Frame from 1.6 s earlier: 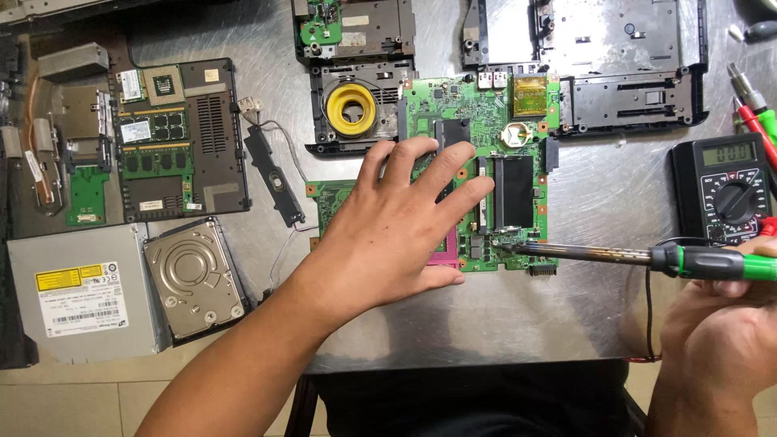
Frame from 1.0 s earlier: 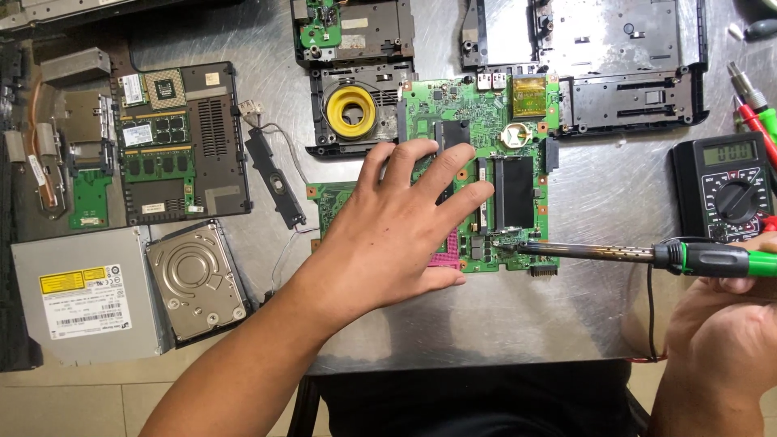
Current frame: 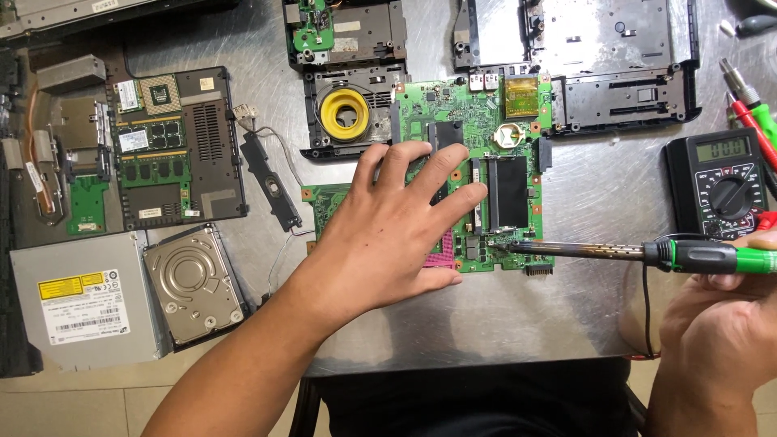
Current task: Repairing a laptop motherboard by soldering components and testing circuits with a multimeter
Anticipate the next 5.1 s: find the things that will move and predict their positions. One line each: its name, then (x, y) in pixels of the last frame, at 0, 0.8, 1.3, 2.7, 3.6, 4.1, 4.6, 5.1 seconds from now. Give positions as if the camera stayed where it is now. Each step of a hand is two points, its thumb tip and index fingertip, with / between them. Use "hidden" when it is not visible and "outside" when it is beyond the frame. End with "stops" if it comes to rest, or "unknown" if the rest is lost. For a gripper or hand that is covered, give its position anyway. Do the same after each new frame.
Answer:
green and black soldering iron: (659, 252) (665, 261) (663, 258) (676, 252) (658, 223) (652, 225) (654, 232) (660, 231)
right hand: (776, 253)/(752, 259) outside/(758, 280) outside/(760, 264) outside/(768, 269) (768, 199)/(749, 209) (773, 196)/(750, 206) (773, 213)/(746, 219) outside/(753, 218)

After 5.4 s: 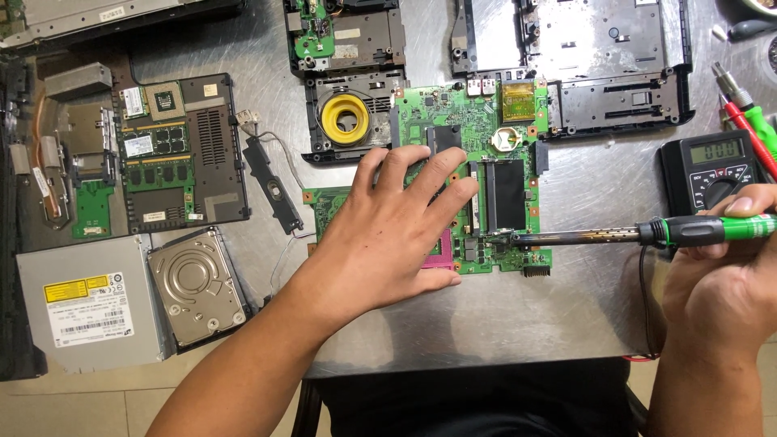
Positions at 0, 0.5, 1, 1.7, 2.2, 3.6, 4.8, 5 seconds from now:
right hand: (766, 211)/(744, 218) (770, 210)/(741, 219) (771, 224)/(747, 229) outside/(762, 217) outside/(747, 215) outside/(773, 206) outside/(771, 197) outside/(771, 191)

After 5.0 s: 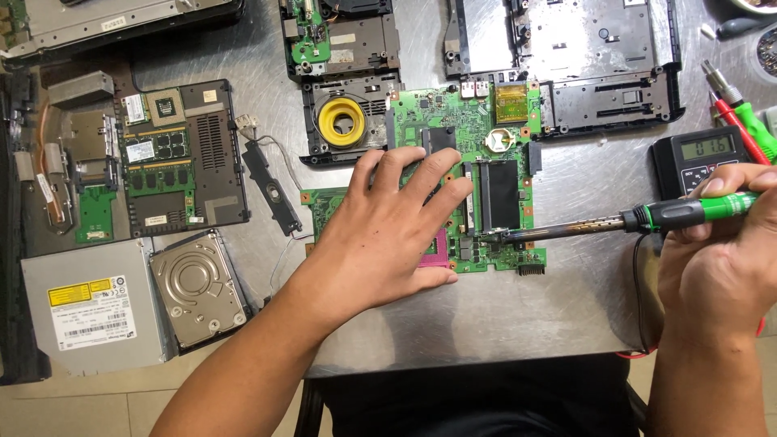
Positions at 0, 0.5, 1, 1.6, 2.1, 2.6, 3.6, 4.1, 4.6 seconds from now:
green and black soldering iron: (637, 220) (640, 218) (645, 219) (648, 222) (649, 226) (644, 229) (644, 225) (688, 218) outside
left hand: (448, 279)/(462, 186) (450, 279)/(463, 188) (448, 281)/(463, 187) (449, 280)/(462, 187) (448, 280)/(463, 186) (449, 280)/(461, 187) (449, 280)/(462, 187) (447, 280)/(462, 186) (444, 234)/(447, 158)
right hand: (774, 182)/(758, 186) (775, 177)/(758, 188) (774, 183)/(757, 193) (764, 191)/(740, 202) (763, 200)/(739, 211) (774, 198)/(760, 213) outside/(766, 201) outside outside

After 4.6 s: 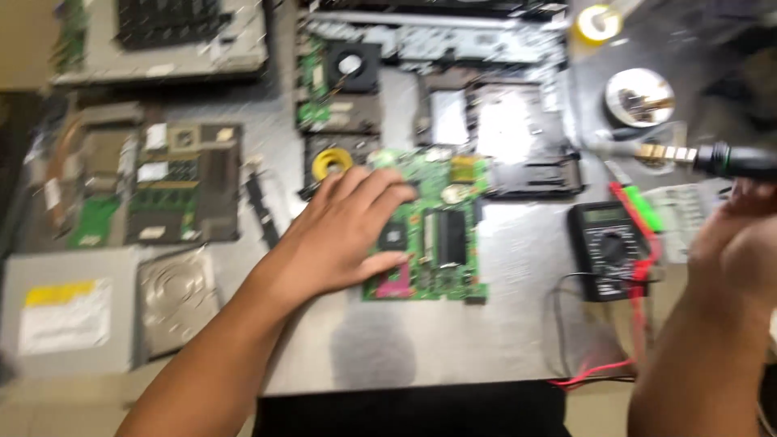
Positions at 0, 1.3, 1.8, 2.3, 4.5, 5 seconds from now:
green and black soldering iron: (710, 158) (761, 104) (753, 112) (743, 113) hidden hidden
left hand: (406, 259)/(412, 198) (402, 312)/(434, 219) (407, 310)/(434, 220) (415, 306)/(440, 218) (404, 301)/(428, 216) (404, 300)/(427, 217)
right hand: outside/(774, 192) outside outside outside unknown

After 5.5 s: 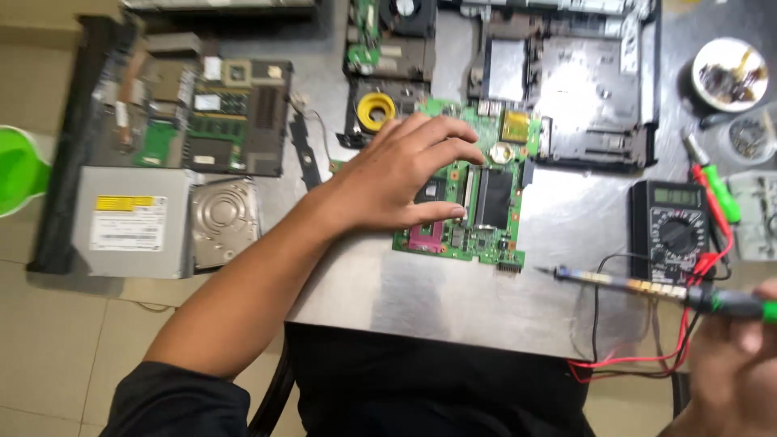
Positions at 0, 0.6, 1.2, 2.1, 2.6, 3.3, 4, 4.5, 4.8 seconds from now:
green and black soldering iron: (702, 299) (703, 348) (690, 358) (699, 330) (692, 259) (636, 213) (640, 233) stops
green laptop motherboard: (452, 185) (447, 185) (446, 173) (443, 259) (443, 251) (445, 258) stops
left hand: (460, 217)/(479, 162) (501, 202)/(529, 107) (548, 126)/(542, 93) (373, 238)/(352, 195) (356, 229)/(335, 192) (469, 239)/(476, 193) (490, 266)/(517, 182) stops
right hand: (728, 326)/(746, 323) outside outside/(774, 389) outside (770, 280)/(763, 264) (748, 191)/(716, 201) (718, 218)/(707, 226) (714, 220)/(702, 224) (712, 212)/(701, 222)

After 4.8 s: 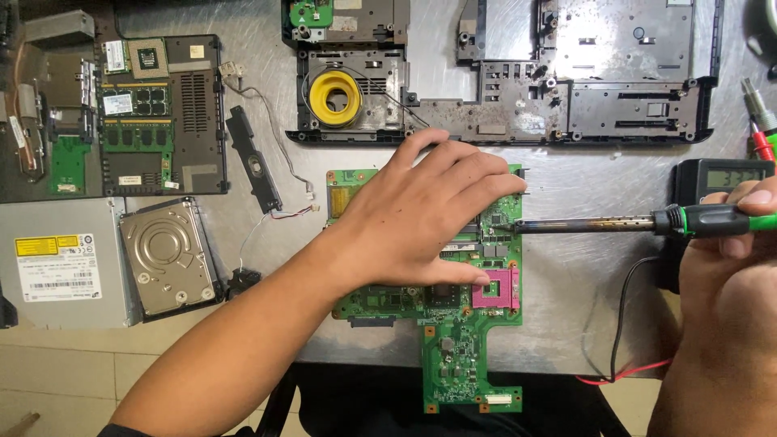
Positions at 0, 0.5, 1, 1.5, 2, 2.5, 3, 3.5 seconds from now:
green and black soldering iron: (668, 221) (667, 222) (751, 236) outside outside outside (776, 245) (732, 215)
short piece of solder wire: hidden hidden hidden hidden hidden outside (684, 28) (494, 192)
left hand: (486, 282)/(518, 182) (489, 285)/(529, 173) (613, 192)/(646, 87) outside outside outside (669, 57)/(650, 59) (499, 194)/(491, 162)
right hand: (776, 199)/(759, 210) outside outside outside outside outside outside outside

